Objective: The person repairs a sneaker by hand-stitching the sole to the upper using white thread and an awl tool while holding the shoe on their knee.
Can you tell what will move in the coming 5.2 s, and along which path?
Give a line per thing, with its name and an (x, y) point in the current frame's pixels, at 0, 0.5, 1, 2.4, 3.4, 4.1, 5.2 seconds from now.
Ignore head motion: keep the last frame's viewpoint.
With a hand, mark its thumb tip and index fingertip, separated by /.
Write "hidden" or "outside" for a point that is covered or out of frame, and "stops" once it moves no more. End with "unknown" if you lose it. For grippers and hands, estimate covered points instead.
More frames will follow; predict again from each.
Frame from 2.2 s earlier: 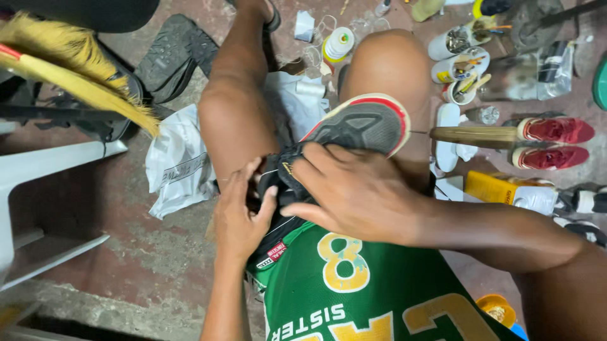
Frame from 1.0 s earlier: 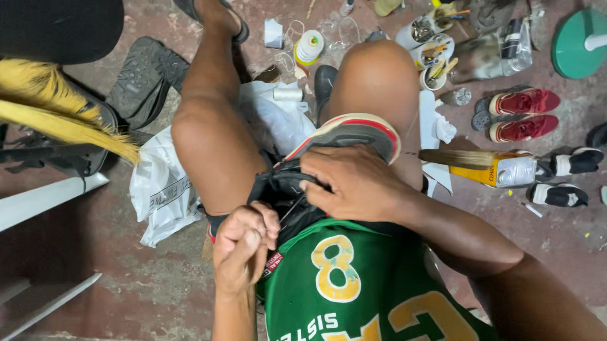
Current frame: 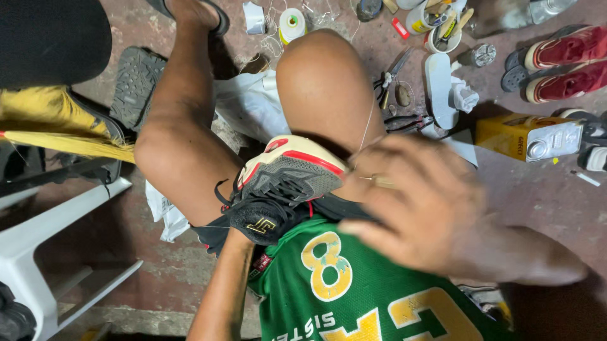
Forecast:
gray sneaker with red and cream sole: (283, 185) (289, 178) (291, 175) hidden hidden hidden (267, 187)
wooden-handled awl: (381, 181) (368, 175) (347, 175) (343, 179) hidden hidden (387, 128)
white stitching thread: (366, 133) (374, 135) (385, 121) hidden (364, 125) (361, 127) (342, 170)
right hand: (345, 235)/(347, 188) (373, 191)/(372, 174) (350, 185)/(358, 172) (348, 191)/(355, 179) (358, 183)/(355, 168) (353, 180)/(349, 166) (362, 185)/(393, 161)

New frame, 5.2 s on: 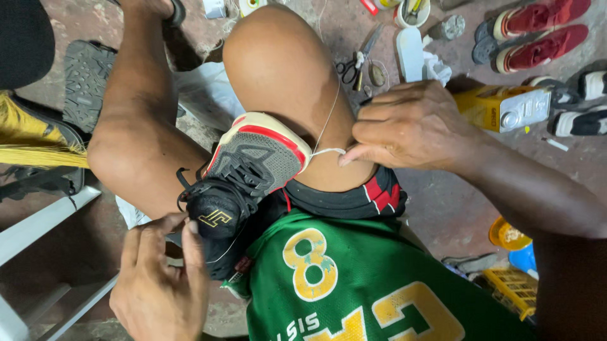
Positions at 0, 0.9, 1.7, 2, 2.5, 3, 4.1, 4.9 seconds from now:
gray sneaker with red and cream sole: (247, 175) (246, 169) (248, 163) (250, 156) (245, 169) (239, 175) (228, 178) (255, 179)
wooden-handled awl: (368, 101) hidden (358, 165) (365, 157) (360, 184) hidden (366, 162) (341, 149)
white stitching thread: (324, 151) (336, 163) (323, 156) (325, 161) (313, 179) (325, 168) (333, 164) (212, 235)
left hand: (194, 228)/(183, 220) (325, 168)/(318, 160) (307, 162)/(305, 156) (298, 181)/(292, 152) (341, 185)/(322, 119) (348, 187)/(316, 120) (301, 189)/(283, 144) (175, 263)/(180, 291)
right hand: (346, 164)/(377, 136) (356, 211)/(359, 166) (322, 183)/(323, 140) (335, 166)/(339, 157) (325, 178)/(330, 168) (555, 7)/(557, 9) (355, 182)/(338, 129) (305, 169)/(305, 125)

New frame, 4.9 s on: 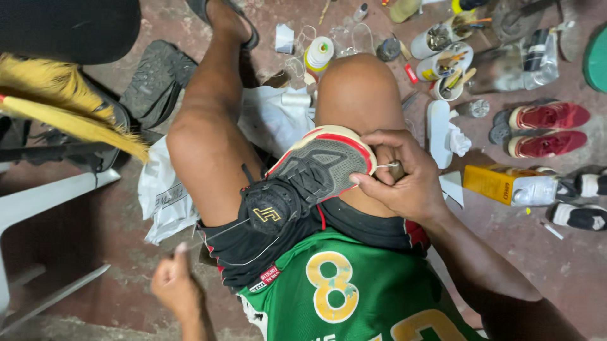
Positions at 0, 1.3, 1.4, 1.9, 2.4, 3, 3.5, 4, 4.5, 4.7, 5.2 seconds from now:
gray sneaker with red and cream sole: (309, 177) (306, 174) (305, 176) (312, 171) (306, 175) (308, 174) (307, 173) (306, 175) (307, 179) (293, 181) (287, 185)
wooden-handled awl: (393, 168) (390, 162) (391, 163) (397, 162) (391, 163) (392, 165) (393, 163) (389, 164) (392, 178) (409, 184) (382, 179)
white stitching thread: (226, 230) (229, 234) (232, 239) (351, 186) (241, 226) (350, 187) (347, 186) (346, 187) (358, 180) stops
left hand: (183, 248)/(180, 278) (162, 251)/(169, 273) (157, 257)/(163, 275) (276, 210)/(275, 196) (228, 213)/(231, 209) (271, 209)/(272, 202) (249, 220)/(249, 207) (266, 210)/(265, 208) (259, 210)/(258, 211) (255, 212)/(257, 211) (252, 216)/(249, 220)
right hand: (355, 179)/(368, 140) (353, 175)/(366, 134) (354, 174)/(368, 133) (361, 173)/(376, 132) (355, 176)/(366, 136) (355, 178)/(365, 136) (357, 175)/(368, 134) (354, 177)/(365, 137) (362, 194)/(371, 133) (390, 209)/(387, 132) (362, 190)/(368, 170)

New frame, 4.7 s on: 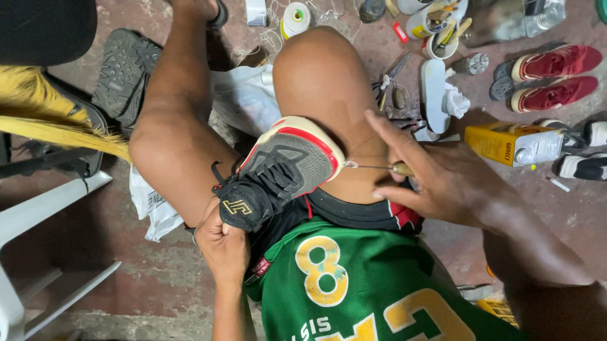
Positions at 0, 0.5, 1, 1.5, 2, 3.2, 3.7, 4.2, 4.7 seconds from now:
gray sneaker with red and cream sole: (277, 173) (272, 177) (273, 178) (277, 178) (311, 161) (293, 168) (296, 165) (292, 171) (297, 171)
wooden-handled awl: (398, 170) (369, 166) (355, 183) (377, 144) (380, 140) (414, 125) (348, 181) (333, 183) (337, 181)
white stitching thread: (349, 165) (347, 166) (362, 127) (264, 239) (223, 173) (355, 127) (360, 140) (361, 144) (361, 145)
left hand: (239, 211)/(241, 209) (238, 213)/(235, 218) (248, 220)/(247, 217) (220, 228)/(219, 223) (348, 170)/(301, 113) (314, 187)/(240, 137) (326, 179)/(294, 109) (327, 188)/(291, 118) (330, 187)/(292, 119)
right hand: (379, 197)/(370, 114) (347, 180)/(352, 157) (317, 180)/(334, 176) (341, 152)/(349, 158) (358, 124)/(364, 137) (415, 101)/(391, 96) (355, 187)/(336, 164) (349, 194)/(328, 171) (356, 194)/(334, 170)

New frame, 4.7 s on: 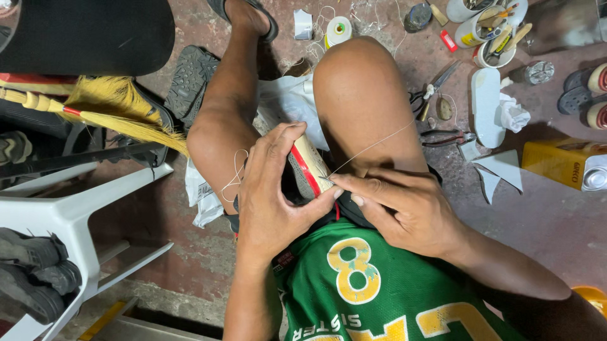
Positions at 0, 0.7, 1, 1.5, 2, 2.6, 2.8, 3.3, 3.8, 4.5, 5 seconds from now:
gray sneaker with red and cream sole: (303, 172) (320, 162) (321, 162) (321, 165) (318, 166) (319, 164) (318, 162) (313, 164) (298, 175) (283, 177) (286, 178)
wooden-handled awl: (343, 185) (391, 172) (370, 164) (375, 168) (370, 168) (366, 161) (359, 159) (386, 164) (421, 171) (381, 173) (379, 183)
white stitching thread: (365, 152) (231, 174) (226, 175) (222, 175) (217, 175) (221, 173) (220, 174) (215, 177) (229, 182) (265, 201) (255, 216)
left hand: (336, 190)/(299, 125) (349, 179)/(319, 116) (349, 177)/(321, 119) (349, 184)/(324, 123) (341, 176)/(327, 126) (342, 172)/(325, 124) (342, 170)/(323, 122) (330, 177)/(310, 129) (246, 216)/(237, 197) (263, 217)/(258, 203) (241, 229)/(240, 228)
right hand: (362, 199)/(339, 174) (409, 205)/(371, 165) (409, 197)/(369, 158) (410, 192)/(380, 165) (415, 204)/(383, 167) (403, 184)/(375, 157) (395, 180)/(372, 160) (386, 180)/(373, 164) (248, 250)/(246, 214) (281, 195)/(266, 179) (282, 200)/(269, 183)

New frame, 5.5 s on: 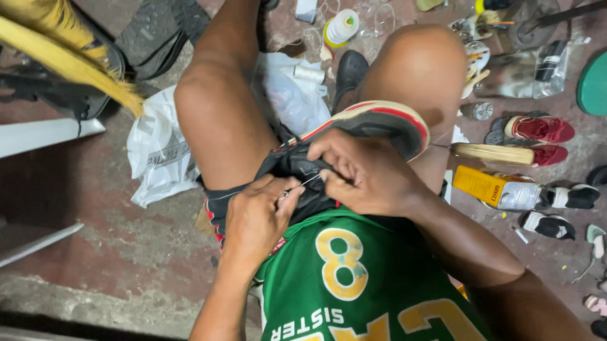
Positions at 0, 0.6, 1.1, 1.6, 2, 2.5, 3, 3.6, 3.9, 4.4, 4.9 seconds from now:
gray sneaker with red and cream sole: (351, 144) (357, 140) (330, 153) (311, 170) (315, 166) (315, 165) (310, 165) (304, 163) stops
wooden-handled awl: (488, 152) (476, 158) (444, 177) (449, 157) (434, 158) (436, 165) hidden hidden hidden hidden hidden
white stitching thread: (303, 183) (427, 142) (400, 149) (405, 154) (409, 153) (408, 159) (412, 146) (406, 144) (405, 142) (420, 135) (401, 161)
left hand: (301, 189)/(294, 181) (298, 183)/(304, 182) (302, 188)/(305, 182) (294, 203)/(298, 194) (293, 198)/(299, 183) (288, 202)/(296, 188) (283, 197)/(290, 187) (276, 184)/(282, 175) (276, 170)/(281, 157) (279, 157)/(285, 142) (278, 165)/(284, 151)
right hand: (325, 177)/(316, 155) (327, 177)/(319, 159) (328, 197)/(314, 185) (443, 187)/(452, 149) (448, 184)/(446, 166) (425, 169)/(434, 151) (420, 174)/(432, 160) (423, 170)/(431, 158) (419, 173)/(433, 162) (434, 169)/(437, 155) (423, 164)/(445, 154)

